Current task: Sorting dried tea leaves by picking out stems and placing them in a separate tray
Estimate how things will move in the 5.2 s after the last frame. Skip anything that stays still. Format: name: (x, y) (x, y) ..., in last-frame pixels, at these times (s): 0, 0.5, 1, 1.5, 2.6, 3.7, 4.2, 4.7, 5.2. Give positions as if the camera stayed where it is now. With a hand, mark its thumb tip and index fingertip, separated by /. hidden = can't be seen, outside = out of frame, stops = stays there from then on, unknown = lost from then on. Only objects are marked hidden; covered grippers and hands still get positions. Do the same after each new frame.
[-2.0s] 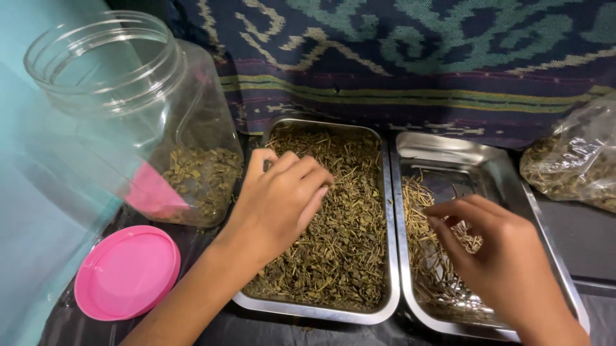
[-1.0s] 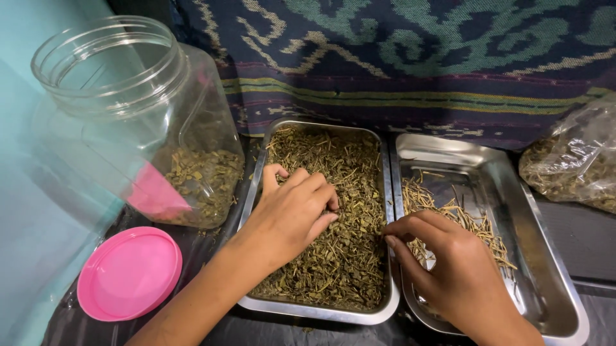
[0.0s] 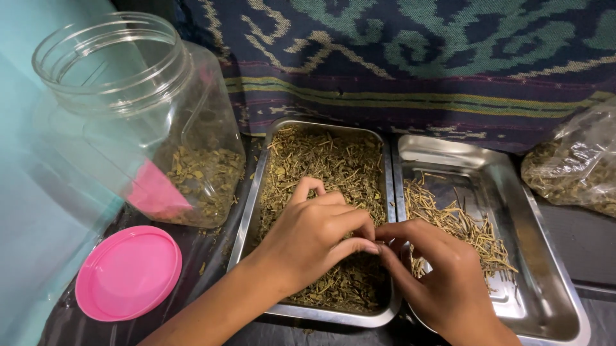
thin dried tea stem: (376, 243) (403, 224) hidden hidden hidden hidden hidden hidden hidden
thin dried tea stem: hidden hidden hidden hidden (377, 237) (449, 210) hidden hidden hidden
thin dried tea stem: hidden hidden hidden hidden hidden hidden (364, 212) (369, 213) (434, 200)
left hand: (377, 249)/(366, 236) (337, 191)/(344, 181) (336, 207)/(352, 193) (339, 210)/(339, 205) (374, 240)/(373, 237) (359, 214)/(362, 209) (363, 217)/(361, 212) (366, 217)/(363, 211) (339, 199)/(341, 197)
right hand: (379, 249)/(376, 236) (408, 235)/(409, 225) (436, 235)/(434, 228) (422, 241)/(420, 234) (381, 248)/(378, 236) (455, 220)/(452, 212) (403, 233)/(399, 215) (373, 221)/(369, 218) (439, 212)/(435, 212)

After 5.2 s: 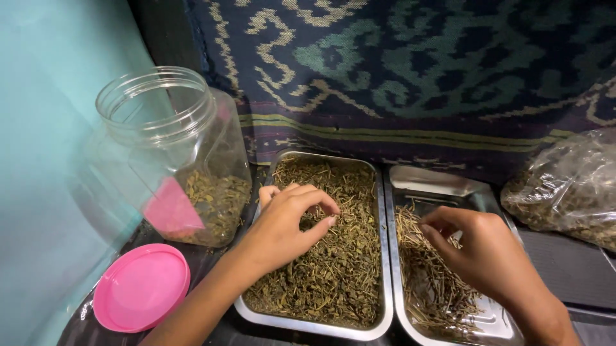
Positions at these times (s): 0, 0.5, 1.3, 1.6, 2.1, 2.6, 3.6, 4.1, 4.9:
pinch of dried tea leaves: hidden hidden (335, 228) (327, 217) (161, 81) hidden hidden hidden hidden
left hand: (335, 219)/(337, 218) (335, 250)/(329, 246) (340, 233)/(331, 238) (329, 223)/(330, 219) (155, 83)/(150, 90) (299, 211)/(298, 195) (285, 173)/(294, 168) (175, 91)/(177, 92) (349, 261)/(356, 227)
right hand: (424, 232)/(421, 232) (432, 241)/(426, 242) (404, 244)/(398, 242) (364, 273)/(358, 263) (363, 277)/(361, 269) (365, 278)/(361, 269) (365, 278)/(364, 271) (368, 283)/(364, 274) (369, 278)/(363, 271)

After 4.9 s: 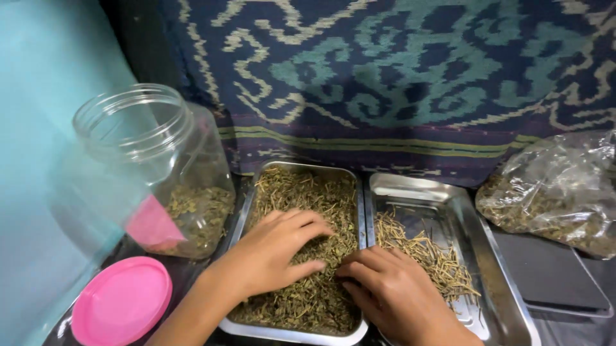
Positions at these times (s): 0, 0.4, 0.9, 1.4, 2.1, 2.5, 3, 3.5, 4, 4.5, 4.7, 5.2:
dried tea leaf piece: hidden hidden hidden hidden (322, 263) (325, 269) (329, 271) (279, 232) hidden hidden hidden hidden
left hand: (324, 268)/(332, 234) (298, 275)/(304, 262) (318, 295)/(328, 265) (315, 281)/(312, 271) (313, 271)/(324, 259) (320, 276)/(317, 264) (332, 279)/(326, 267) (278, 244)/(280, 230) (101, 112)/(118, 92) (310, 252)/(318, 204) (314, 276)/(323, 234) (287, 200)/(283, 179)
right hand: (343, 284)/(338, 277) (341, 275)/(337, 266) (342, 275)/(337, 263) (343, 277)/(336, 266) (343, 279)/(338, 270) (339, 279)/(335, 268) (339, 279)/(335, 277) (335, 282)/(331, 276) (334, 288)/(331, 282) (334, 289)/(329, 284) (333, 288)/(330, 281) (329, 290)/(324, 284)

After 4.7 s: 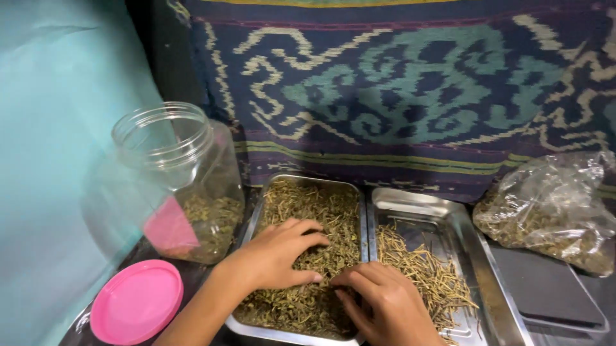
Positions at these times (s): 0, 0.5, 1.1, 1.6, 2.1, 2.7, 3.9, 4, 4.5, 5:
dried tea leaf piece: hidden hidden hidden hidden hidden hidden (329, 264) (333, 258) (346, 251) (344, 245)
left hand: (320, 280)/(328, 243) (295, 211)/(291, 191) (314, 235)/(318, 207) (299, 216)/(301, 206) (290, 216)/(293, 208) (290, 215)/(287, 222) (297, 217)/(304, 208) (308, 218)/(316, 210) (345, 258)/(349, 239) (339, 249)/(342, 233)
right hand: (337, 291)/(334, 284) (334, 294)/(329, 288) (347, 282)/(340, 275) (331, 199)/(330, 193) (314, 222)/(317, 228) (347, 244)/(334, 231) (329, 273)/(329, 259) (333, 266)/(332, 253) (346, 254)/(336, 248) (351, 249)/(341, 251)

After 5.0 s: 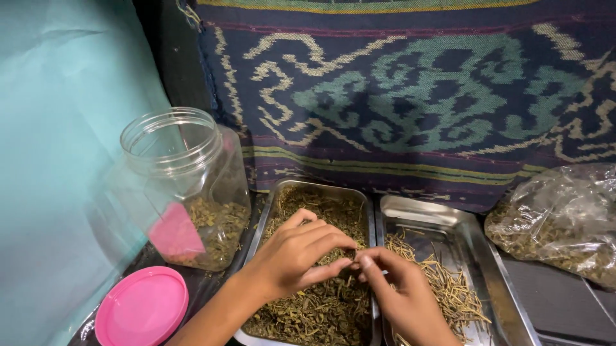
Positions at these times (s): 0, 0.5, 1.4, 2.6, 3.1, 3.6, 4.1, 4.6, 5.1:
dried tea leaf piece: (354, 258) (188, 135) hidden hidden hidden hidden hidden hidden hidden
left hand: (350, 262)/(353, 245) (178, 146)/(194, 134) (308, 286)/(307, 281) (300, 305)/(306, 302) (323, 248)/(328, 252) (316, 259)/(320, 249) (322, 247)/(323, 242) (333, 259)/(334, 245) (333, 258)/(335, 248)
right hand: (361, 261)/(350, 263) (345, 287)/(343, 278) (347, 288)/(343, 279) (345, 289)/(344, 276) (347, 287)/(343, 274) (335, 273)/(326, 255) (360, 250)/(347, 243) (352, 258)/(351, 254) (382, 256)/(379, 247)

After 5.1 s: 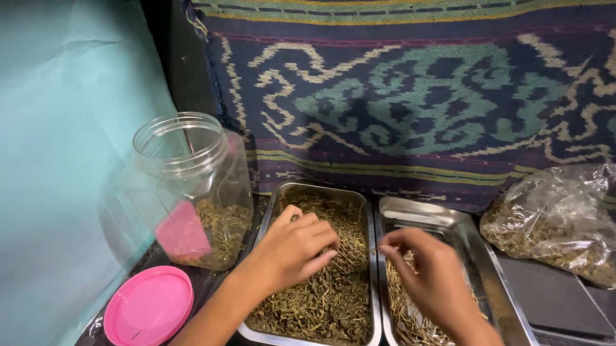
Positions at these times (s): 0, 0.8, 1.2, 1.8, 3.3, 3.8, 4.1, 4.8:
thin dried tea stem: hidden (338, 263) (356, 274) hidden hidden hidden hidden hidden
left hand: (335, 255)/(337, 245) (334, 268)/(328, 263) (350, 276)/(345, 267) (321, 255)/(316, 248) (327, 271)/(326, 255) (330, 263)/(336, 252) stops
right hand: (382, 252)/(379, 244) (379, 271)/(376, 257) (362, 282)/(361, 276) (419, 254)/(417, 246) (358, 279)/(338, 256) (368, 265)/(362, 264) (369, 265)/(359, 262) (395, 267)/(389, 265)

